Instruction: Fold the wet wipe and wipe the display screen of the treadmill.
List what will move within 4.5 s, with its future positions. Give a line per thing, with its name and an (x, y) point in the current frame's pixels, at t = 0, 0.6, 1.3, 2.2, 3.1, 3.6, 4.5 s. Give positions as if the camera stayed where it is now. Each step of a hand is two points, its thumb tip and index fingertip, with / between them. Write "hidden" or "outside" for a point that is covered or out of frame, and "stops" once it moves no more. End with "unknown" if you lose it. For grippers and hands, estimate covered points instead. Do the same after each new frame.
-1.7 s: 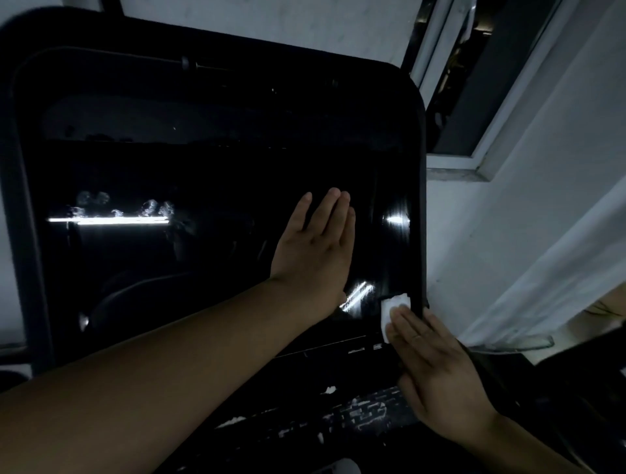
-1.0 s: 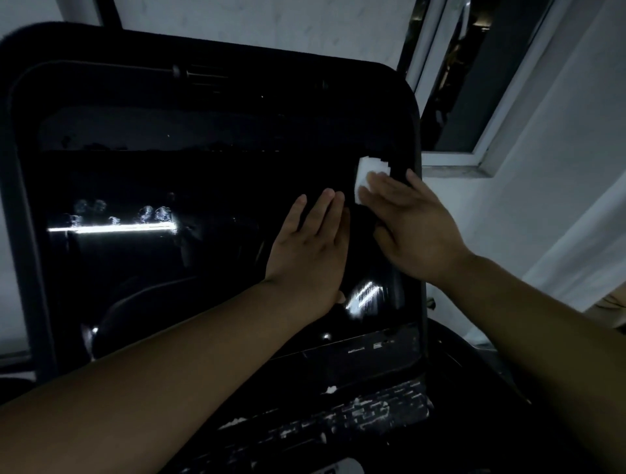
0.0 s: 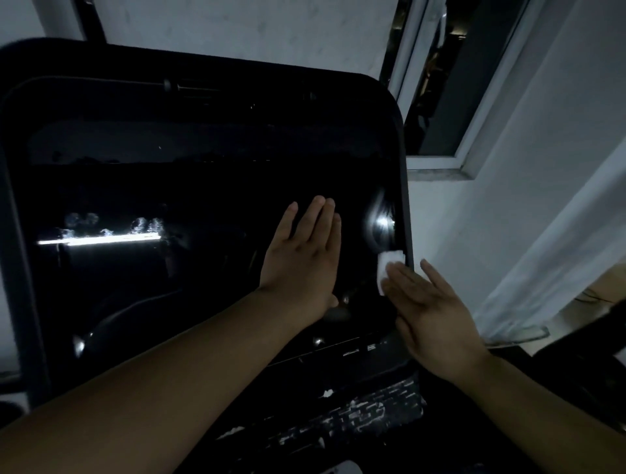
white wet wipe: (390, 270) (360, 304) (376, 289) (378, 286) (311, 317) (251, 315) (343, 299)
left hand: (341, 292)/(333, 205) (342, 292)/(335, 204) (347, 300)/(332, 205) (276, 331)/(259, 235) (253, 351)/(244, 244) (185, 373)/(176, 261) (69, 417)/(64, 282)
right hand: (403, 317)/(387, 284) (375, 358)/(359, 318) (375, 343)/(367, 304) (375, 337)/(371, 300) (319, 379)/(309, 330) (248, 374)/(240, 332) (336, 350)/(336, 313)

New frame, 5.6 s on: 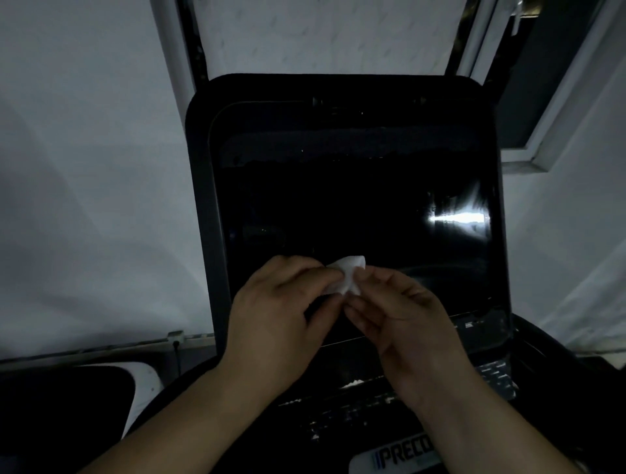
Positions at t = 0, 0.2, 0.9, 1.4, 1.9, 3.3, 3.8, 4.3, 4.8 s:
white wet wipe: (346, 274) (344, 279) (344, 290) (337, 280) (263, 172) (288, 276) (437, 185) (359, 266) (366, 292)
left hand: (341, 289)/(337, 274) (324, 265)/(335, 270) (351, 281)/(342, 280) (326, 277)/(325, 275) (255, 310)/(222, 224) (260, 329)/(249, 230) (295, 322)/(291, 226) (315, 328)/(315, 235) (316, 329)/(313, 237)
right hand: (359, 274)/(347, 271) (365, 277)/(358, 272) (363, 281)/(351, 271) (347, 282)/(332, 270) (282, 174)/(274, 171) (291, 310)/(293, 284) (418, 209)/(433, 195) (358, 305)/(361, 279) (368, 323)/(367, 305)

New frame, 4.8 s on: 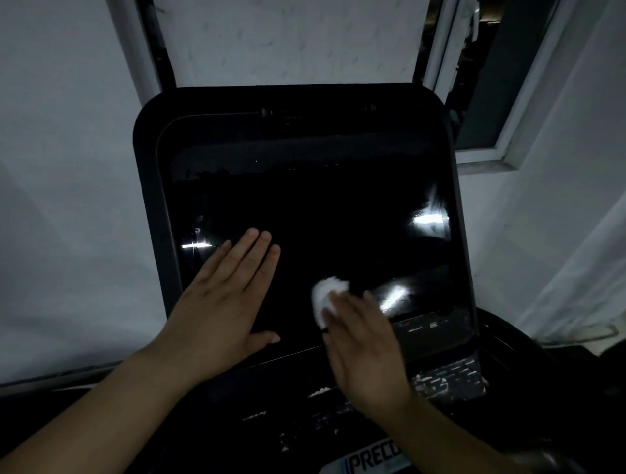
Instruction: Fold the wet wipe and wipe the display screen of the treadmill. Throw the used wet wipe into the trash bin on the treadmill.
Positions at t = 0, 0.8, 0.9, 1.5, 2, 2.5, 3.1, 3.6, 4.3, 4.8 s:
white wet wipe: (330, 298) (319, 296) (311, 288) (336, 222) (398, 201) (562, 308) outside hidden hidden hidden
left hand: (276, 339)/(269, 247) (266, 342)/(257, 246) (278, 333)/(258, 237) (310, 296)/(290, 181) (354, 296)/(331, 158) (507, 426)/(466, 245) outside unknown
right hand: (332, 329)/(331, 311) (335, 316)/(321, 310) (329, 307)/(315, 301) (359, 250)/(350, 247) (430, 228)/(419, 219) (598, 308)/(609, 312) outside unknown

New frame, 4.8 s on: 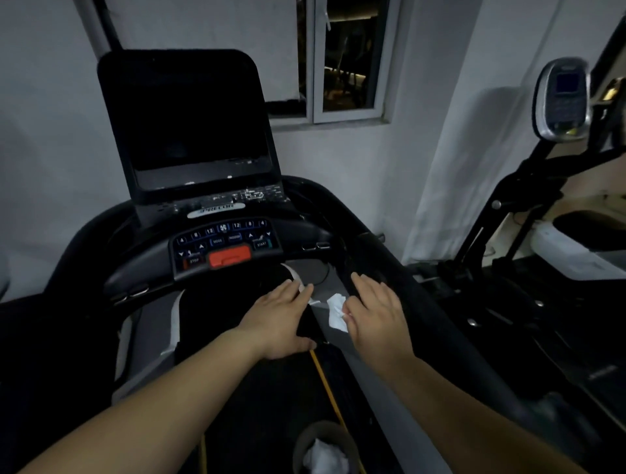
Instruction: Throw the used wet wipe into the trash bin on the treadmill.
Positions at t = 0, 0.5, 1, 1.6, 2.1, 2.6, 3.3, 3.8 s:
white wet wipe: (338, 312) (342, 396) (330, 440) (329, 473) outside outside hidden hidden
left hand: (316, 343)/(311, 278) (322, 429)/(317, 363) (301, 472)/(300, 411) outside/(305, 433) outside/(309, 450) outside/(313, 455) outside/(315, 456) (314, 466)/(310, 428)
right hand: (351, 310)/(353, 313) (354, 402)/(353, 397) (337, 453)/(338, 439) outside outside outside outside/(334, 473) (329, 455)/(335, 442)

